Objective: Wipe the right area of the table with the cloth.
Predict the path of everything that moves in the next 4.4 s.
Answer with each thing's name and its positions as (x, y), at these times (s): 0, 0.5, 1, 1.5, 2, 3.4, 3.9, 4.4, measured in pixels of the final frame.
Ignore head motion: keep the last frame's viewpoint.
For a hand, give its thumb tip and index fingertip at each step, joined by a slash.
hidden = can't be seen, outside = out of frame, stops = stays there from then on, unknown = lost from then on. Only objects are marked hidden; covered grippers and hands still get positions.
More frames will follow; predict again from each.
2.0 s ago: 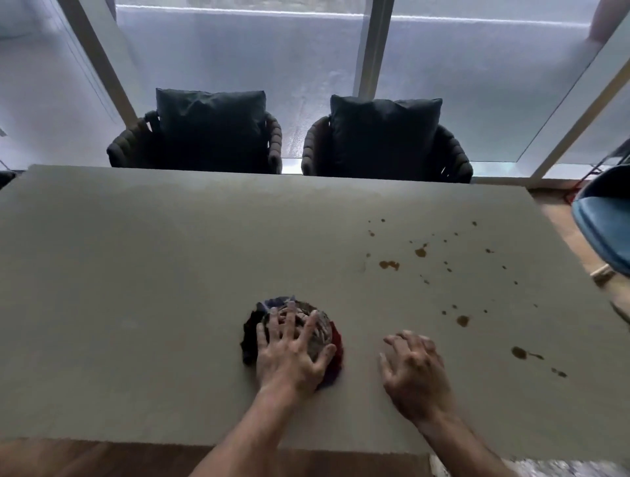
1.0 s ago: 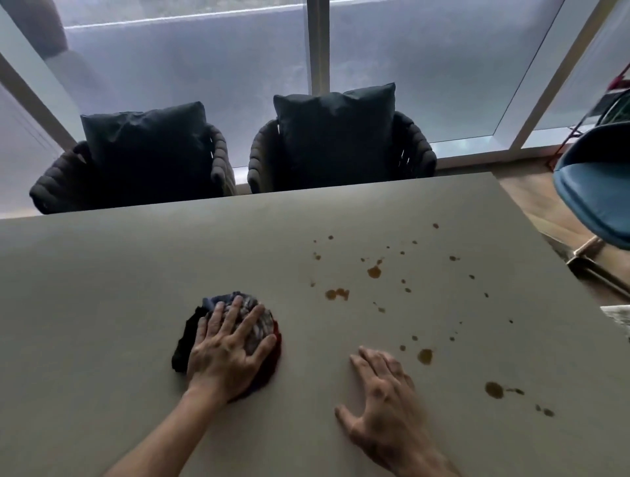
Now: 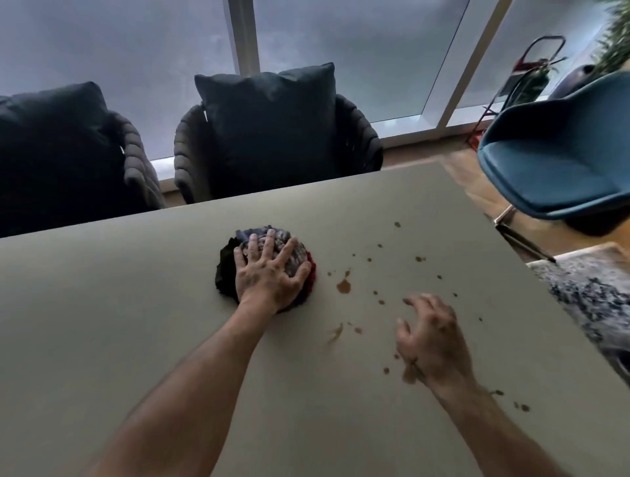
round multicolored cloth: (266, 269) (240, 264) (256, 319) (341, 324) (316, 283) (352, 225) (412, 295) (454, 302)
left hand: (308, 264)/(292, 236) (280, 257)/(264, 230) (297, 320)/(283, 284) (387, 333)/(375, 295) (362, 280)/(342, 246) (387, 222)/(377, 201) (450, 304)/(445, 277) (501, 311)/(492, 282)
right hand: (401, 322)/(404, 298) (413, 301)/(404, 272) (417, 303)/(403, 267) (420, 298)/(411, 276) (473, 275)/(490, 259) (482, 278)/(491, 257) (485, 280)/(492, 258) (541, 290)/(531, 291)

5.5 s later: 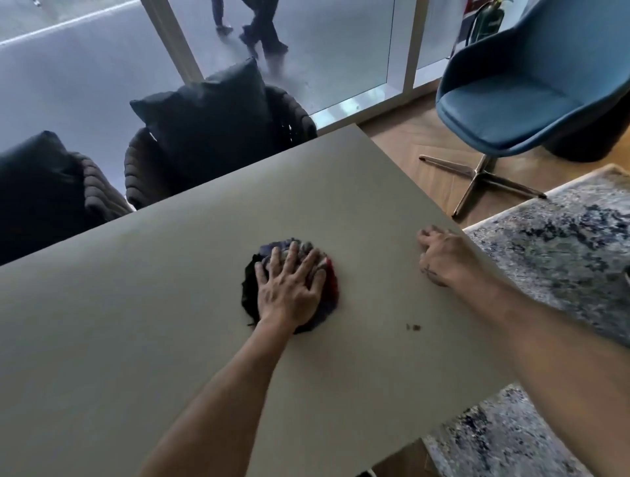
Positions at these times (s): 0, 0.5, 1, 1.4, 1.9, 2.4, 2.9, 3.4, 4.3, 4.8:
round multicolored cloth: (290, 286) (273, 329) (399, 351) (387, 297) (360, 304) (324, 307) (363, 320) (354, 321) outside outside
left hand: (322, 273)/(314, 250) (308, 320)/(307, 289) (444, 368)/(447, 334) (432, 291)/(422, 263) (403, 297)/(394, 267) (360, 299)/(355, 275) (380, 307)/(377, 273) (318, 301)/(331, 286) outside outside
right hand: (421, 251)/(420, 231) (422, 251)/(419, 244) (477, 297)/(475, 295) (500, 308)/(483, 297) (501, 301)/(477, 299) (495, 297)/(476, 301) (462, 292)/(465, 290) (351, 301)/(377, 305) outside outside

